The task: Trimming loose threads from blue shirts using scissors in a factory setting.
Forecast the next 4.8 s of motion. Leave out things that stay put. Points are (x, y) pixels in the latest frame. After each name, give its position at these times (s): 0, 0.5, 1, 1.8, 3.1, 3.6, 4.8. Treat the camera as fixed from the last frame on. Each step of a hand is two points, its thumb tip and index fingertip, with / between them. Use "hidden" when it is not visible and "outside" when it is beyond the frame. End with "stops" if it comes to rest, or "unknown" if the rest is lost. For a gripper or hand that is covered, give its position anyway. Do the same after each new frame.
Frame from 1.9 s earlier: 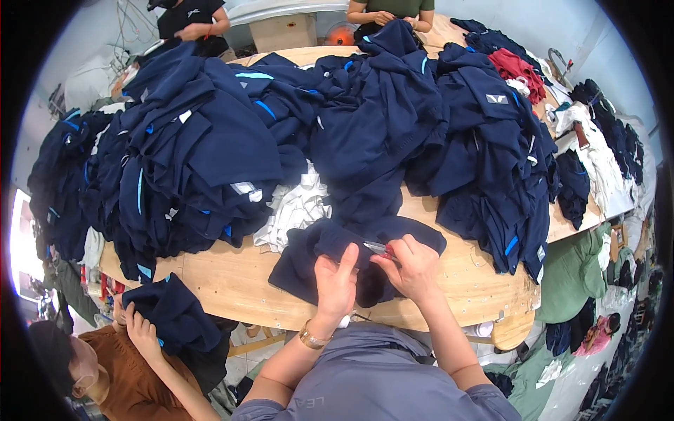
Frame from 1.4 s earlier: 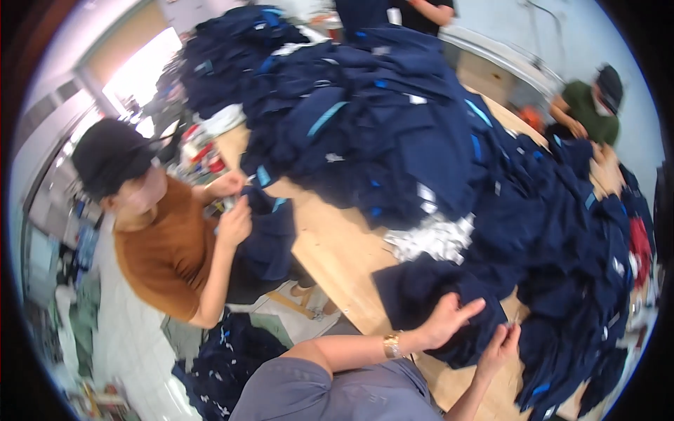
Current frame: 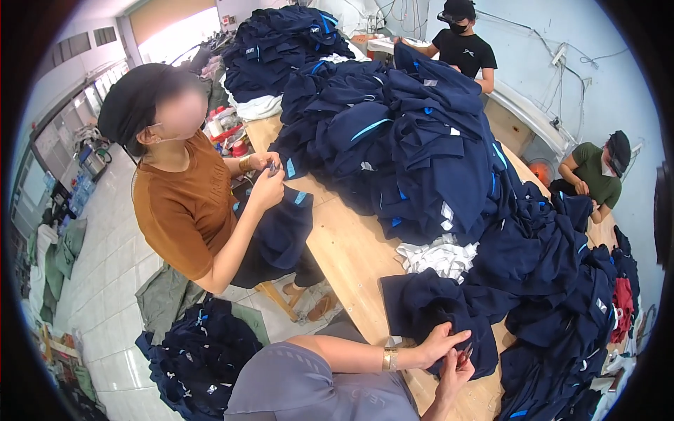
navy blue shirt: (438, 314) (439, 316) (445, 320) (454, 320) (455, 310) stops
red-handled thread snips: (464, 356) (456, 376) (455, 373) (470, 365) (474, 358) (469, 345) (456, 348)
left hand: (468, 331)/(464, 334) (448, 341)/(446, 339) (440, 341)/(442, 343) (447, 320)/(452, 326) (458, 314)/(460, 320) (449, 327)/(451, 329) (451, 320)/(452, 318)
right hand: (454, 350)/(450, 359) (447, 368)/(442, 375) (444, 366)/(439, 374) (461, 358)/(450, 366) (472, 360)/(460, 365) (454, 334)/(455, 341) (444, 346)/(457, 356)

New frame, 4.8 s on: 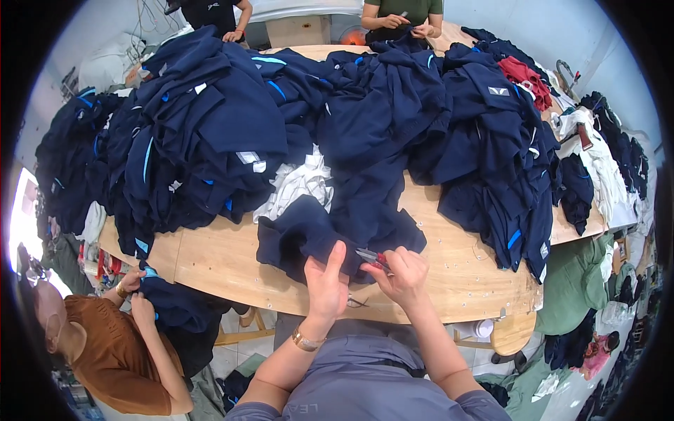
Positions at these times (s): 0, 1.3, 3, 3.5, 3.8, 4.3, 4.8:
red-handled thread snips: (377, 259) (393, 247) (375, 261) (376, 257) (383, 246) (397, 238) (371, 255)
left hand: (339, 245)/(339, 243) (337, 245)/(343, 245) (331, 244)/(337, 242) (335, 249)/(341, 247) (338, 255)/(347, 246) (348, 251)/(349, 241) (357, 257)/(355, 244)
right hand: (363, 268)/(387, 265) (365, 260)/(383, 259) (362, 269)/(384, 268) (364, 265)/(383, 263) (359, 260)/(374, 257) (382, 247)/(380, 245) (367, 255)/(374, 246)

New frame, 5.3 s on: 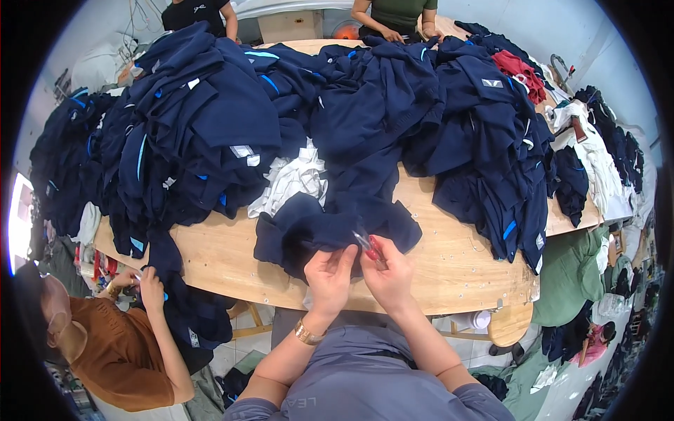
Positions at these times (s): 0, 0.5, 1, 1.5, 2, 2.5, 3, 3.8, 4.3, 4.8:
red-handled thread snips: (369, 247) (390, 236) (375, 246) (371, 251) (399, 234) (384, 232) (429, 237) (415, 237) stops
left hand: (352, 251)/(351, 238) (349, 247)/(349, 238) (333, 237)/(338, 231) (337, 242)/(340, 237) (340, 245)/(341, 235) (346, 240)/(345, 227) (355, 257)/(345, 262) stops
right hand: (363, 251)/(369, 240) (369, 245)/(369, 246) (364, 254)/(379, 252) (359, 261)/(380, 255) (373, 244)/(382, 242) (366, 247)/(369, 245) (421, 232)/(420, 237) (411, 237)/(413, 230) stops

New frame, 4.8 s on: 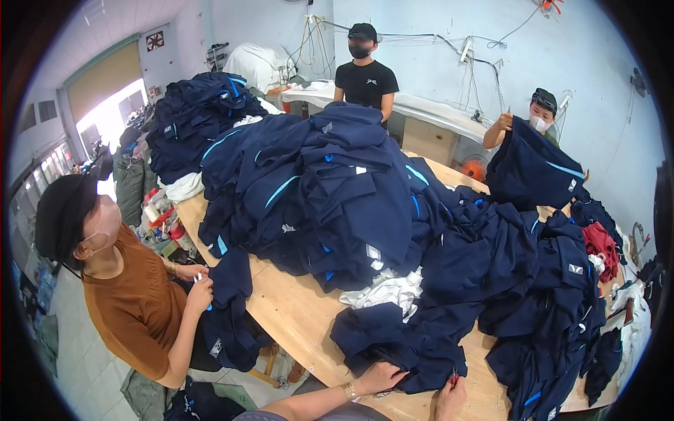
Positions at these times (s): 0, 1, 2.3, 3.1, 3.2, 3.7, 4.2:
red-handled thread snips: (454, 380) (464, 370) (445, 378) (425, 389) (427, 395) (420, 350) (337, 237)
left hand: (407, 374)/(396, 375) (423, 359)/(419, 360) (414, 359)/(413, 357) (412, 370)/(415, 360) (410, 361)/(414, 353) (392, 343)/(395, 344) (398, 354)/(392, 354)
right hand: (450, 380)/(454, 375) (452, 368)/(449, 374) (428, 371)/(427, 366) (417, 380)/(427, 375) (414, 383)/(425, 377) (405, 350)/(414, 348) (333, 251)/(342, 220)

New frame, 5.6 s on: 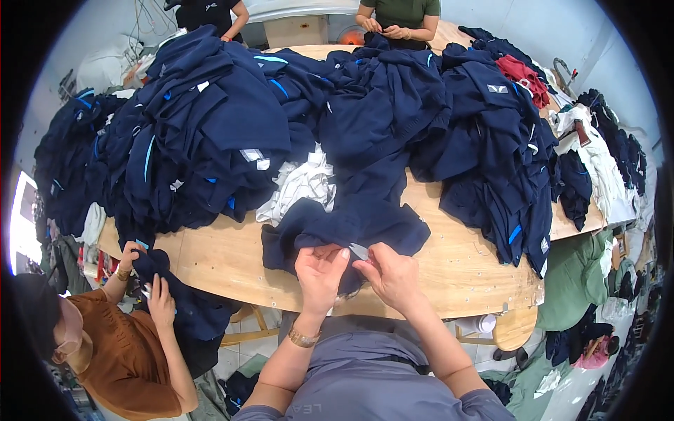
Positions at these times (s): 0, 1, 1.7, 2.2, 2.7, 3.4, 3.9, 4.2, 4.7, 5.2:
red-handled thread snips: (365, 254) (367, 250) (371, 246) (369, 247) (370, 247) (371, 250) (382, 242) (380, 255) (374, 255) (392, 242)
left hand: (346, 252)/(334, 238) (345, 254)/(339, 245) (344, 252)/(339, 234) (347, 254)/(340, 236) (351, 255)/(342, 238) (352, 255)/(343, 241) (355, 256)/(346, 238) (346, 251)/(346, 242) (354, 254)/(352, 246) (351, 255)/(350, 250)
right hand: (354, 265)/(373, 258) (358, 262)/(376, 250) (360, 255)/(375, 248) (357, 256)/(374, 250) (359, 257)/(376, 250) (363, 258)/(377, 253) (371, 249)/(381, 250) (363, 250)/(370, 239) (365, 247)/(368, 234) (377, 238)/(378, 228)

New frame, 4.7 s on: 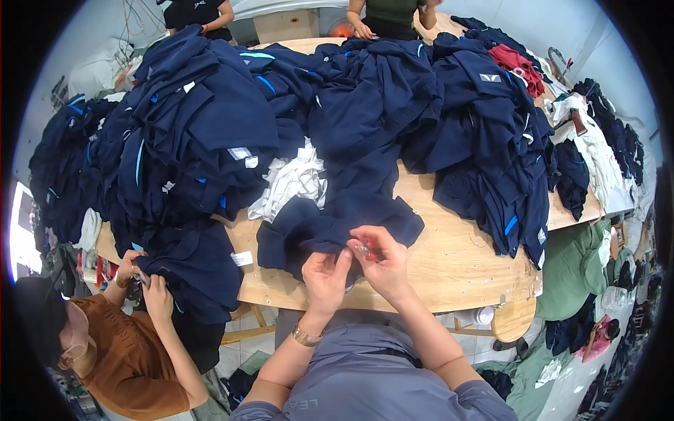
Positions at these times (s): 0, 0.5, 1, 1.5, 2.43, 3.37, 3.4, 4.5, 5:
red-handled thread snips: (366, 252) (384, 237) (388, 250) (388, 258) (388, 257) (377, 251) (376, 250) (386, 232) (379, 229)
left hand: (346, 250)/(344, 242) (343, 251)/(342, 247) (339, 245)/(340, 239) (345, 250)/(342, 242) (343, 245)/(340, 244) (344, 244)/(341, 245) (344, 244)/(341, 246) (333, 244)/(338, 232) (336, 244)/(343, 230)
right hand: (357, 243)/(359, 230) (369, 234)/(370, 223) (366, 242)/(368, 234) (370, 248)/(369, 241) (372, 260)/(378, 242) (364, 260)/(382, 257) (364, 259)/(382, 256) (361, 242)/(370, 244) (357, 234)/(357, 235)

